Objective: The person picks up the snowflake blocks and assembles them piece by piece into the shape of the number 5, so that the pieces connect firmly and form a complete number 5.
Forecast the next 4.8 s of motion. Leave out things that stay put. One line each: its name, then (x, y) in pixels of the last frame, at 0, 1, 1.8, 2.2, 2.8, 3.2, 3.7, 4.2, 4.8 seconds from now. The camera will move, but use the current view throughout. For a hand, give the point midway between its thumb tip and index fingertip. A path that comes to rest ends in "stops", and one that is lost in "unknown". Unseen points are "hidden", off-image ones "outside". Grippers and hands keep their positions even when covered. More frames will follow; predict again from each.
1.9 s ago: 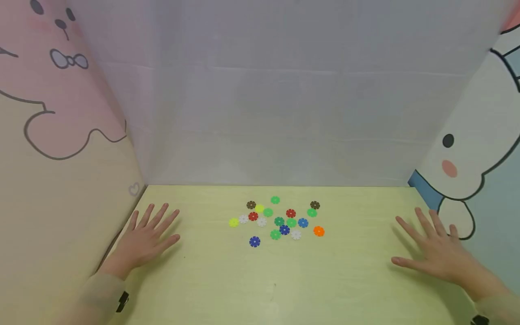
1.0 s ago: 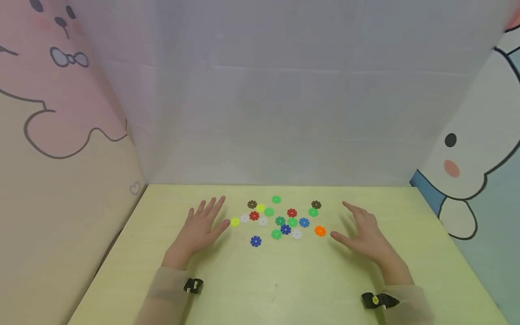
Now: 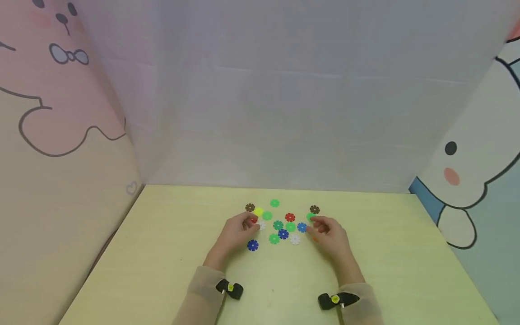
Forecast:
white snowflake block: (262, 226) (262, 227) (259, 229) (261, 220) (275, 223) (278, 226) (278, 228) (278, 229) (265, 224)
light blue snowflake block: (301, 227) (302, 227) (305, 222) (298, 219) (291, 223) (288, 225) (287, 227) (287, 227) (272, 225)
left hand: (257, 223) (262, 228) (256, 232) (259, 220) (272, 221) (276, 224) (277, 229) (276, 229) (264, 225)
right hand: (308, 224) (302, 228) (305, 222) (298, 220) (291, 225) (288, 228) (287, 231) (286, 232) (302, 228)

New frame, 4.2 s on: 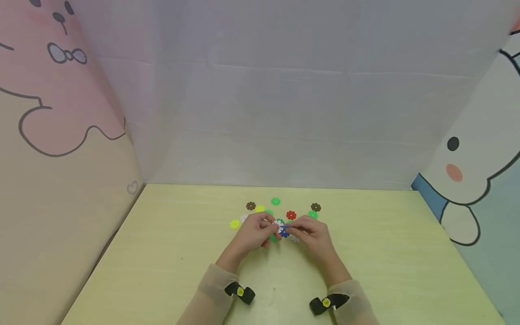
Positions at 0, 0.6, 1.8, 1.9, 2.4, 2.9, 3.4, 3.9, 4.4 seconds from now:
white snowflake block: (279, 227) (265, 223) stops
light blue snowflake block: (288, 225) (272, 223) (272, 225) (272, 225) (273, 224) (272, 224) (275, 224) (274, 221) (274, 220)
orange snowflake block: (320, 235) (320, 235) (320, 235) (320, 235) (320, 235) (319, 236) (319, 229) (296, 221) (286, 224)
left hand: (276, 227) (264, 223) stops
right hand: (286, 230) (303, 225) (317, 235) (317, 235) (318, 235) (318, 236) (317, 228) (298, 221) (287, 224)

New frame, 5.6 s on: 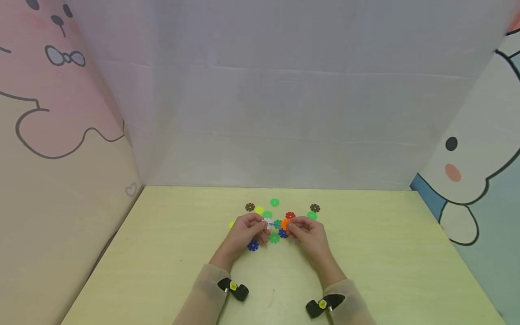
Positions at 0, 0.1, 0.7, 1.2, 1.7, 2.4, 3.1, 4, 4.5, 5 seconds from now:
right hand: (286, 225) (286, 225) (284, 227) (284, 228) (284, 226) (284, 227) (299, 232) (294, 239) (296, 239) (297, 235)

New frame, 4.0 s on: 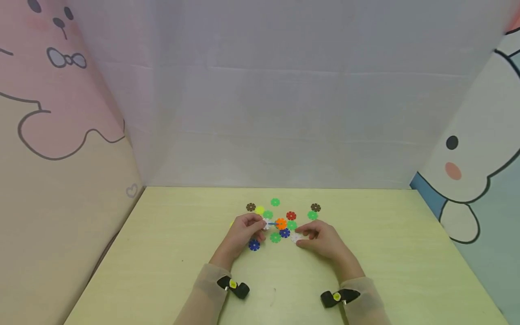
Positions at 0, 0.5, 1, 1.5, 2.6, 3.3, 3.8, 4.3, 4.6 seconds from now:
white snowflake block: (297, 237) (298, 238) (299, 235) (301, 224) (295, 224) (293, 226) stops
right hand: (295, 238) (297, 238) (299, 235) (299, 227) (291, 228) stops

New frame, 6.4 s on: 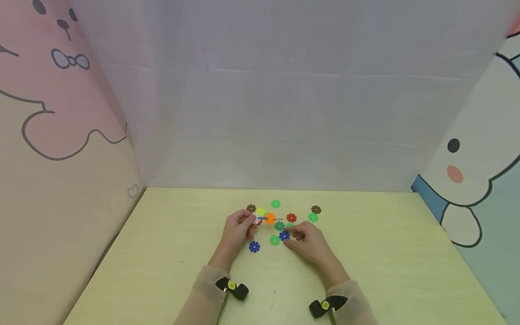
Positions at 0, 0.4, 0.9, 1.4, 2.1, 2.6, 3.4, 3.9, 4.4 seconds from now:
dark blue snowflake block: (284, 236) (290, 237) (292, 237) (293, 237) (295, 229) stops
right hand: (283, 236) (288, 238) (290, 238) (291, 239) (294, 229) stops

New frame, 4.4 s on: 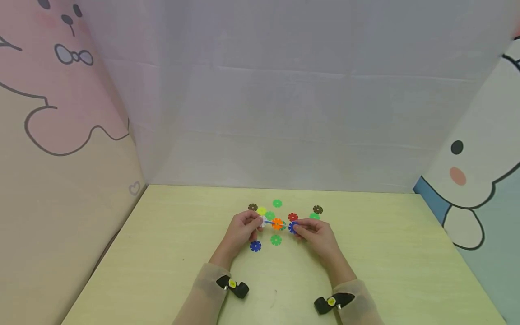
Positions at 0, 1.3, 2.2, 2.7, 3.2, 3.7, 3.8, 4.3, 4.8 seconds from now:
white snowflake block: (263, 221) (263, 221) (262, 222) (263, 222) (263, 222) (263, 224) (263, 226) (262, 237) (264, 227)
light blue snowflake block: (270, 222) (269, 223) (269, 224) (269, 224) (269, 224) (270, 224) (270, 226) (269, 234) (269, 221)
white snowflake block: (286, 226) (286, 226) (285, 227) (285, 228) (285, 228) (287, 225) (287, 225) (285, 226) (279, 208)
dark blue snowflake block: (293, 227) (293, 228) (292, 229) (291, 231) (291, 230) (293, 227) (293, 226) (292, 225) (284, 202)
left hand: (261, 220) (261, 222) (261, 223) (261, 223) (261, 223) (261, 224) (262, 226) (261, 235) (262, 227)
right hand: (293, 226) (292, 228) (292, 229) (290, 230) (290, 230) (292, 225) (293, 222) (291, 220) (281, 233)

